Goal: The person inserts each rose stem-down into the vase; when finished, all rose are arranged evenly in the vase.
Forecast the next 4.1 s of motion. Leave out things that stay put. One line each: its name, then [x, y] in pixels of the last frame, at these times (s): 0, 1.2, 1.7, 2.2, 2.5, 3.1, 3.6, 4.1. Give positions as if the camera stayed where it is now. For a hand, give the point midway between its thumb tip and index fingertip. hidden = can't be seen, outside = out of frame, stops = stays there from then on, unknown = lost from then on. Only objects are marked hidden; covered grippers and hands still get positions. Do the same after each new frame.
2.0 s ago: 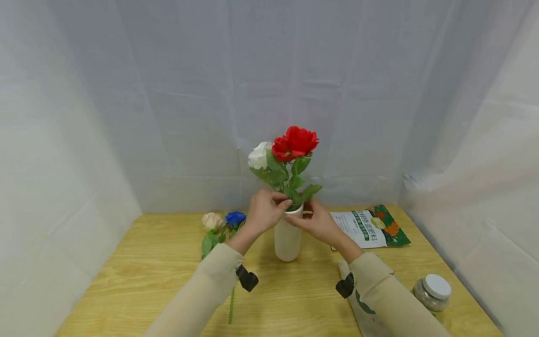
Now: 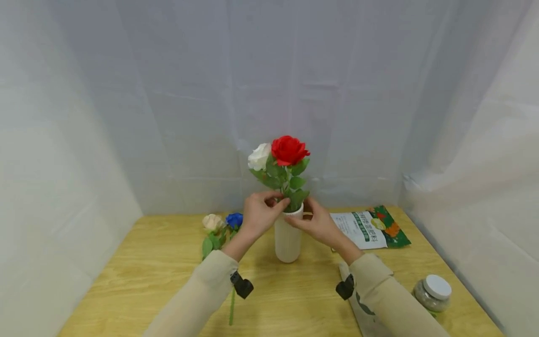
peach rose: [212, 223] [212, 223] [212, 223] [212, 223] [212, 223] [211, 224] [203, 211] [200, 182]
left hand: [281, 198] [230, 206] [206, 229] [203, 247] [203, 252] [205, 259] [205, 248] [215, 227]

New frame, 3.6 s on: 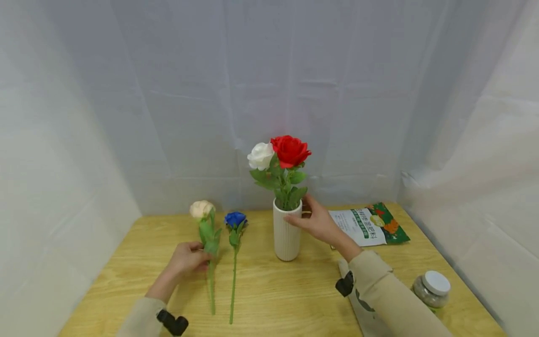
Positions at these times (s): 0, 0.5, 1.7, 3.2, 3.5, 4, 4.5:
peach rose: [201, 211] [198, 182] [183, 158] [192, 146] [207, 145] [248, 154] [241, 159]
left hand: [205, 247] [214, 227] [226, 191] [239, 174] [249, 180] [268, 194] [265, 191]

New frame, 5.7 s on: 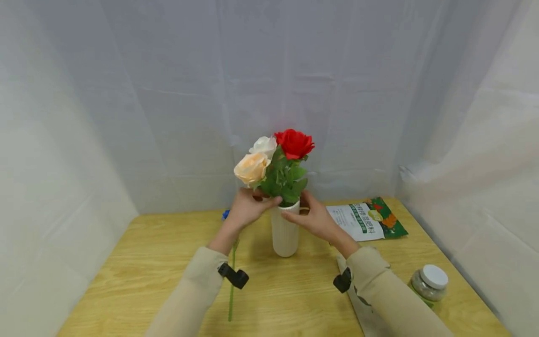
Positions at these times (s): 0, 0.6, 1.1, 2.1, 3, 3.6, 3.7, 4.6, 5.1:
blue rose: [226, 215] [226, 215] [226, 215] [226, 215] [226, 215] [225, 220] [224, 220] [206, 207] [177, 181]
left hand: [270, 195] [269, 188] [271, 195] [258, 197] [225, 243] [226, 251] [226, 251] [219, 239] [210, 216]

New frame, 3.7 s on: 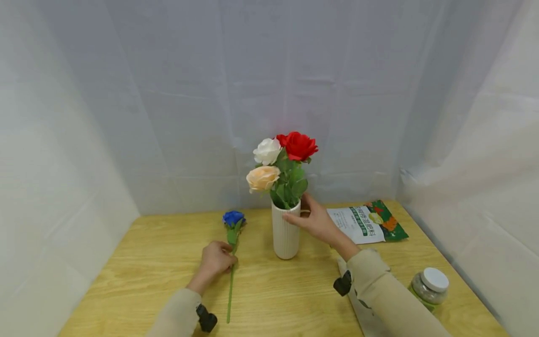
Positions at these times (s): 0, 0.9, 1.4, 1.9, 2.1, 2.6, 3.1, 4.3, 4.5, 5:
blue rose: [233, 219] [218, 206] [195, 179] [167, 151] [161, 147] [153, 144] [161, 143] [227, 138] [239, 143] [264, 152]
left hand: [228, 252] [221, 239] [212, 216] [209, 192] [208, 186] [208, 178] [218, 174] [258, 182] [264, 186] [275, 195]

